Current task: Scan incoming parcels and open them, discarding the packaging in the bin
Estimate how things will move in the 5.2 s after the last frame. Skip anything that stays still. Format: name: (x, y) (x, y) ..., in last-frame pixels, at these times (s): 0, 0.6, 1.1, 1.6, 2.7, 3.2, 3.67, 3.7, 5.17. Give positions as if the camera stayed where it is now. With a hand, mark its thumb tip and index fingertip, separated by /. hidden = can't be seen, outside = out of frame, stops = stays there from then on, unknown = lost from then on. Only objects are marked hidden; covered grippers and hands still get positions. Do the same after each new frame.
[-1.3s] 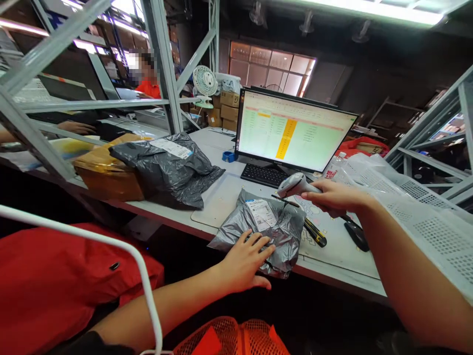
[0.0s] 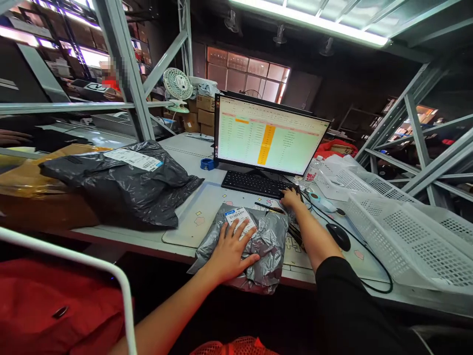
light gray plastic mailer: (246, 247) (226, 197) (233, 215) (223, 230) (217, 232) (217, 232) (211, 230) (210, 231) (267, 246)
yellow and black utility knife: (294, 233) (291, 230) (245, 199) (291, 238) (300, 245) stops
left hand: (256, 256)/(255, 228) (203, 203)/(201, 202) (212, 206)/(212, 205) (214, 221)/(198, 200) (229, 231)/(231, 225) (237, 230)/(233, 237) (238, 235)/(230, 245) (240, 236)/(232, 245) unknown
right hand: (278, 199)/(282, 193) (294, 238)/(295, 227) (256, 211)/(246, 192) (295, 244)/(293, 232) (236, 215)/(231, 207) (235, 220)/(231, 210) (227, 217)/(220, 203) (226, 215)/(219, 203) (310, 222)/(317, 230)

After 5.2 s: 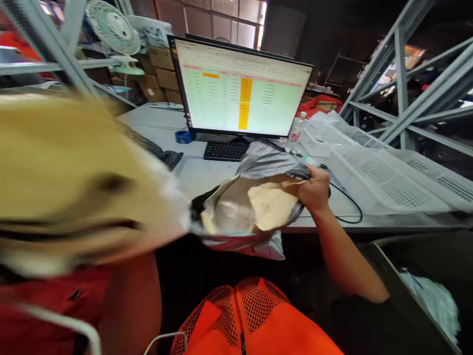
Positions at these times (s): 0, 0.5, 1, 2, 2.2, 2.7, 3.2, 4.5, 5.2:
gray handheld barcode scanner: (295, 182) (295, 182) (295, 182) (295, 182) (295, 182) (294, 179) (294, 171) hidden hidden
white and yellow lettered pouch: hidden hidden (239, 217) (236, 188) (224, 189) (224, 191) (224, 192) (227, 194) hidden

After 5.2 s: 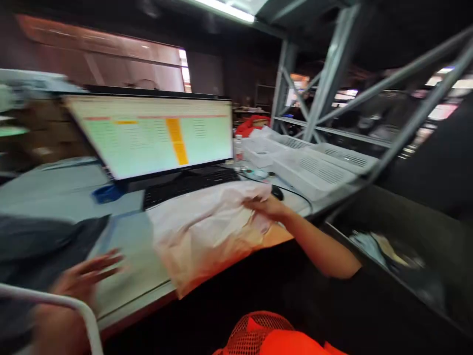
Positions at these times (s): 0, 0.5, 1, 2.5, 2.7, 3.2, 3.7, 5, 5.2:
dark gray plastic mailer: (41, 258) (17, 238) outside (210, 274) (207, 272) (212, 275) (182, 280) (132, 249) (122, 243)
gray handheld barcode scanner: hidden (252, 198) (252, 198) (203, 241) (204, 238) (219, 197) (241, 194) (241, 202) (241, 202)
yellow and black utility knife: (247, 221) (247, 221) (247, 221) (247, 221) (247, 221) (247, 221) (247, 221) (238, 222) (229, 210)

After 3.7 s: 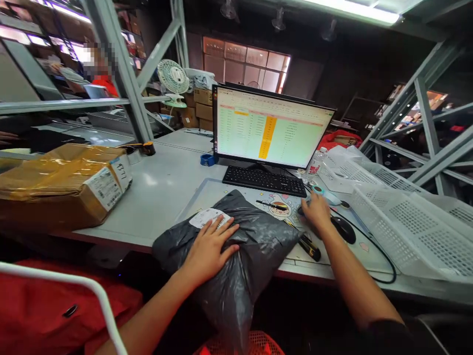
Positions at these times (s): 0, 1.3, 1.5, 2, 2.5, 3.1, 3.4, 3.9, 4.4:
dark gray plastic mailer: (231, 256) (214, 211) (211, 203) (205, 205) (220, 230) (212, 234) (210, 236) (209, 233) (202, 238)
gray handheld barcode scanner: (307, 210) (315, 217) stops
yellow and black utility knife: (307, 245) (294, 237) (298, 223) (241, 210) (296, 233) (305, 239) stops
right hand: (301, 200)/(307, 195) (298, 242)/(296, 230) (297, 228)/(292, 216) (258, 219)/(243, 204) (299, 236)/(296, 226) (239, 213)/(228, 208) (237, 217)/(230, 209) (236, 206)/(234, 206) unknown

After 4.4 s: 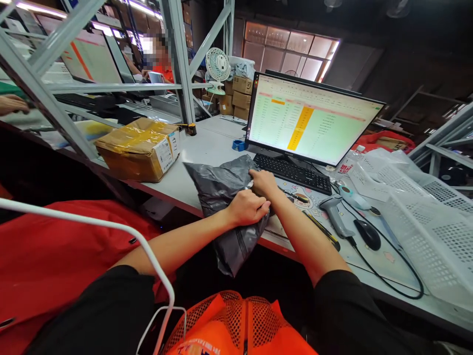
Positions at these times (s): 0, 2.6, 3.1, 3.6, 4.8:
dark gray plastic mailer: (231, 207) (295, 297) hidden hidden hidden
white and yellow lettered pouch: hidden hidden hidden (231, 209) (212, 195)

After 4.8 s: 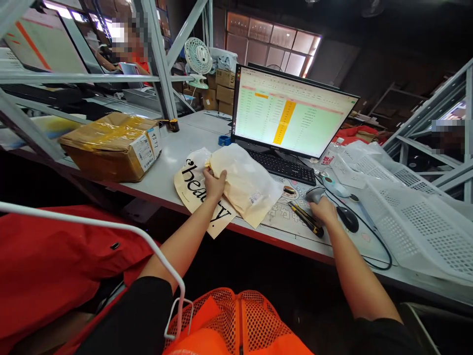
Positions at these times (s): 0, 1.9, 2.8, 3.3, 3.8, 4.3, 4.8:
gray handheld barcode scanner: (318, 196) (351, 197) (289, 204) (282, 204) (300, 195) (286, 196) (280, 202)
white and yellow lettered pouch: (198, 192) (244, 165) (236, 186) (239, 187) (243, 183) stops
white and yellow lettered pouch: (248, 182) (236, 213) stops
left hand: (225, 172)/(212, 167) (243, 217)/(266, 205) (262, 221)/(256, 196) (261, 229)/(257, 192) (254, 226)/(254, 197) (261, 261)/(270, 227) (256, 260)/(271, 228)
right hand: (311, 203)/(317, 201) (345, 209)/(353, 214) (298, 219)/(294, 217) (290, 216)/(294, 217) (305, 207)/(301, 206) (294, 209)/(294, 210) (288, 215)/(291, 214)

